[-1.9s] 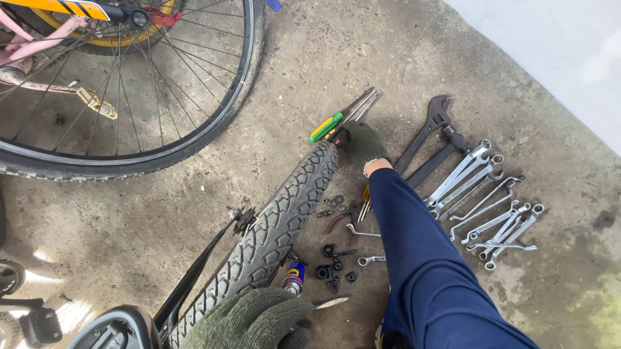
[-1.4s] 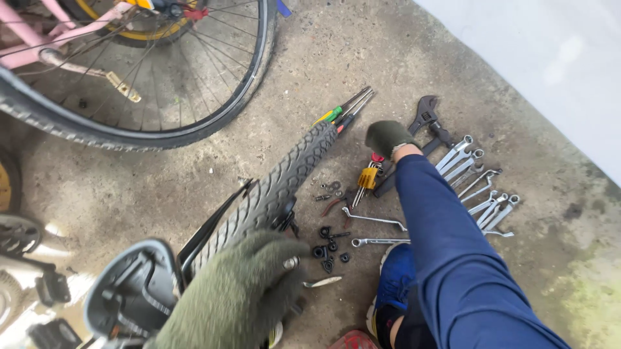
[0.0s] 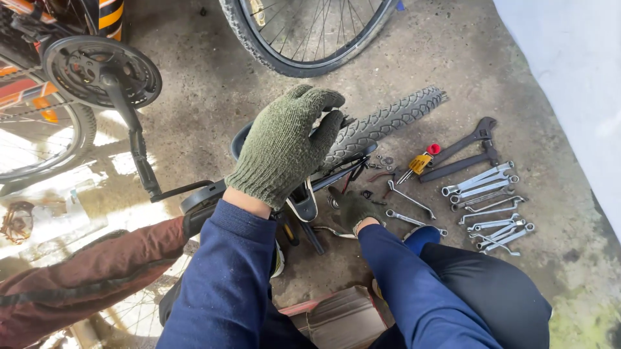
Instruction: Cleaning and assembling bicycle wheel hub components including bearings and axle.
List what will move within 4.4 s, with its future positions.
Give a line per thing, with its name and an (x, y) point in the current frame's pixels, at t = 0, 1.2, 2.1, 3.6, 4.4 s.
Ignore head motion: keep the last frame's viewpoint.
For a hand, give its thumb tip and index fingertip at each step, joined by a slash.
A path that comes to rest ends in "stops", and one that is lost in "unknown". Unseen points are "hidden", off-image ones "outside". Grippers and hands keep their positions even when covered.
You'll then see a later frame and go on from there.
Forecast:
spray lubricant can with red straw: hidden (425, 201) (405, 162) (362, 136) (381, 116)
dirty white toothbrush: (335, 232) (335, 232) (335, 232) (349, 228) (483, 108)
left hand: (335, 116)/(340, 103) (401, 233)/(415, 178) (416, 188)/(414, 135) (394, 131)/(341, 73) (416, 116)/(381, 53)
right hand: (332, 218)/(330, 188) (420, 225)/(429, 186) (401, 194)/(422, 163) (365, 210)/(365, 203) (461, 144)/(472, 122)

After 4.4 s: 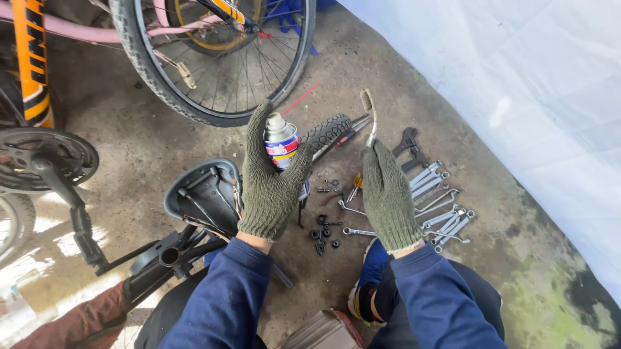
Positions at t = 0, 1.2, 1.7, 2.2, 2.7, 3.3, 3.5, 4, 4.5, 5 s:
spray lubricant can with red straw: (285, 155) (297, 169) (297, 168) (298, 167) (294, 164) (295, 164) (297, 165) (300, 169) stops
dirty white toothbrush: (373, 131) (359, 133) (356, 134) (354, 136) stops
left hand: (310, 151)/(266, 106) (326, 161)/(290, 120) (327, 160)/(291, 120) (329, 162)/(291, 116) (324, 159)/(292, 125) (326, 159)/(293, 126) (328, 161)/(296, 127) (324, 170)/(303, 137) (333, 167)/(302, 136) (329, 169)/(303, 137)
right hand: (364, 164)/(370, 143) (351, 160)/(343, 151) (348, 162)/(344, 151) (348, 160)/(342, 155) (342, 163)/(334, 156) (342, 162)/(335, 155) (341, 162)/(337, 155) (343, 159)/(337, 156) (345, 162)/(336, 160) (346, 163)/(336, 161)

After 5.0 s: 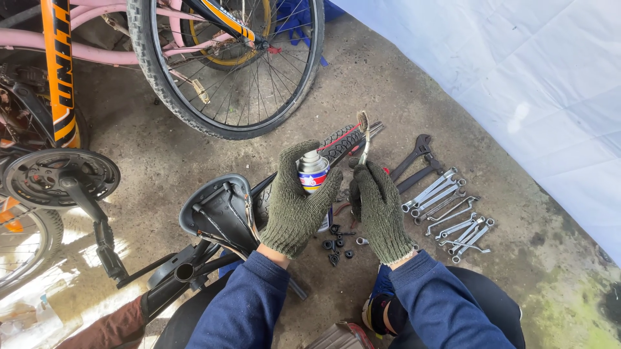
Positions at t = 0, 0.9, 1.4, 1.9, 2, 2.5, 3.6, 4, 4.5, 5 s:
spray lubricant can with red straw: (314, 178) (316, 180) (314, 180) (310, 177) (310, 176) (315, 179) (367, 193) (424, 166) (390, 153) (377, 134)
dirty white toothbrush: (367, 147) (367, 147) (367, 147) (363, 146) (363, 146) (367, 146) (369, 172) (413, 161) (380, 168) (373, 167)
left hand: (342, 178)/(315, 146) (338, 180)/(316, 149) (338, 178)/(316, 150) (343, 171)/(311, 147) (346, 169)/(312, 145) (337, 176)/(316, 150) (370, 218)/(354, 170) (349, 204)/(337, 160) (356, 215)/(362, 182) (353, 217)/(354, 196)
right hand: (359, 170)/(348, 168) (359, 170)/(349, 167) (359, 171)/(350, 167) (354, 171)/(348, 168) (354, 171)/(348, 166) (359, 169)/(359, 160) (368, 197)/(375, 179) (406, 179)/(415, 172) (378, 179)/(385, 176) (375, 178)/(379, 173)

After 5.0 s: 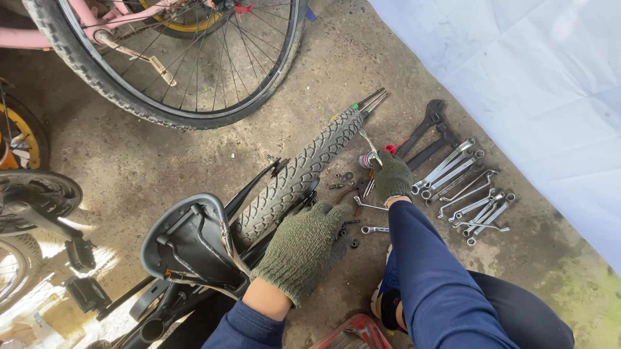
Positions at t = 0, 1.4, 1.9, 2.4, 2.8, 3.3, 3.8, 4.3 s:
spray lubricant can with red straw: (368, 161) (346, 187) stops
dirty white toothbrush: (373, 150) hidden hidden (435, 171) (449, 189) (372, 196) (338, 199) (324, 206)
black hub part with bearing ring: hidden hidden hidden (413, 246) (432, 280) (286, 215) (281, 201) (278, 205)
left hand: (349, 238)/(348, 211) (355, 247)/(343, 229) (339, 252)/(332, 230) (389, 227)/(380, 185) (401, 239)/(398, 184) (287, 181)/(306, 140) (283, 182)/(287, 134) (281, 185)/(290, 144)
right hand: (375, 163)/(379, 157) (338, 222)/(341, 214) (350, 213)/(346, 197) (386, 208)/(393, 180) (400, 229)/(405, 199) (366, 239)/(360, 193) (336, 242)/(348, 195) (335, 244)/(328, 200)

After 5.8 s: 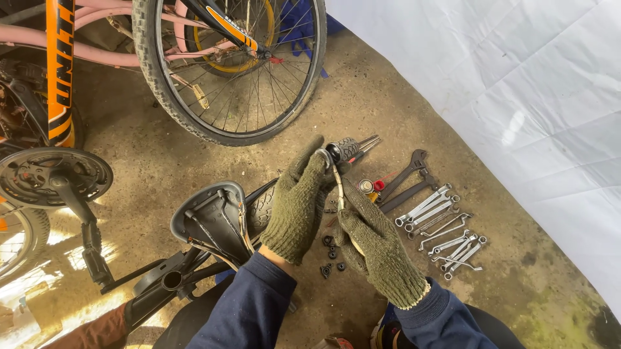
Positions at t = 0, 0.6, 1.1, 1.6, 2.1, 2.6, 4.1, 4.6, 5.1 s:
black hub part with bearing ring: (329, 155) (341, 160) (339, 155) (337, 158) (334, 161) (331, 158) (323, 164) (326, 164) (319, 162)
left hand: (320, 158)/(323, 139) (333, 168)/(333, 143) (332, 165)/(331, 141) (332, 165)/(329, 142) (327, 166)/(325, 139) (321, 165)/(323, 139) (332, 171)/(310, 138) (311, 161)/(311, 140) (301, 154)/(308, 140)
right hand: (344, 233)/(338, 199) (357, 214)/(349, 178) (352, 217)/(345, 190) (352, 216)/(343, 193) (348, 223)/(351, 186) (343, 225)/(345, 189) (354, 223)/(351, 188) (351, 224)/(347, 188) (352, 229)/(344, 191)

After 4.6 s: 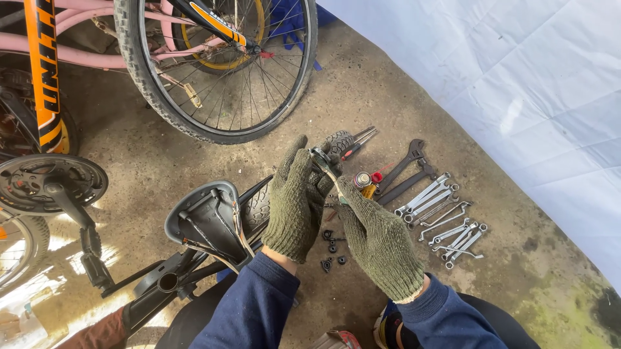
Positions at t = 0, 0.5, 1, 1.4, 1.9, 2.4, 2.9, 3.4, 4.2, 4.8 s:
dirty white toothbrush: (335, 179) (329, 179) (329, 179) (330, 178) (333, 178) (333, 177) (338, 187) (355, 184) (394, 168) (335, 165)
black hub part with bearing ring: (319, 159) (312, 158) (318, 159) (321, 160) (322, 156) (322, 156) (327, 156) (338, 159) (344, 157) (317, 163)
left hand: (303, 157)/(304, 136) (293, 150)/(300, 136) (302, 157)/(300, 137) (308, 158)/(306, 138) (315, 158)/(305, 141) (315, 157)/(309, 146) (320, 156)/(308, 141) (330, 164)/(319, 140) (337, 159)/(326, 136) (307, 141)/(313, 141)
right hand: (347, 219)/(342, 182) (349, 224)/(339, 186) (348, 222)/(340, 184) (349, 220)/(339, 182) (356, 217)/(343, 188) (352, 216)/(344, 194) (345, 216)/(343, 194) (362, 207)/(363, 185) (400, 191)/(405, 166) (337, 203)/(337, 165)

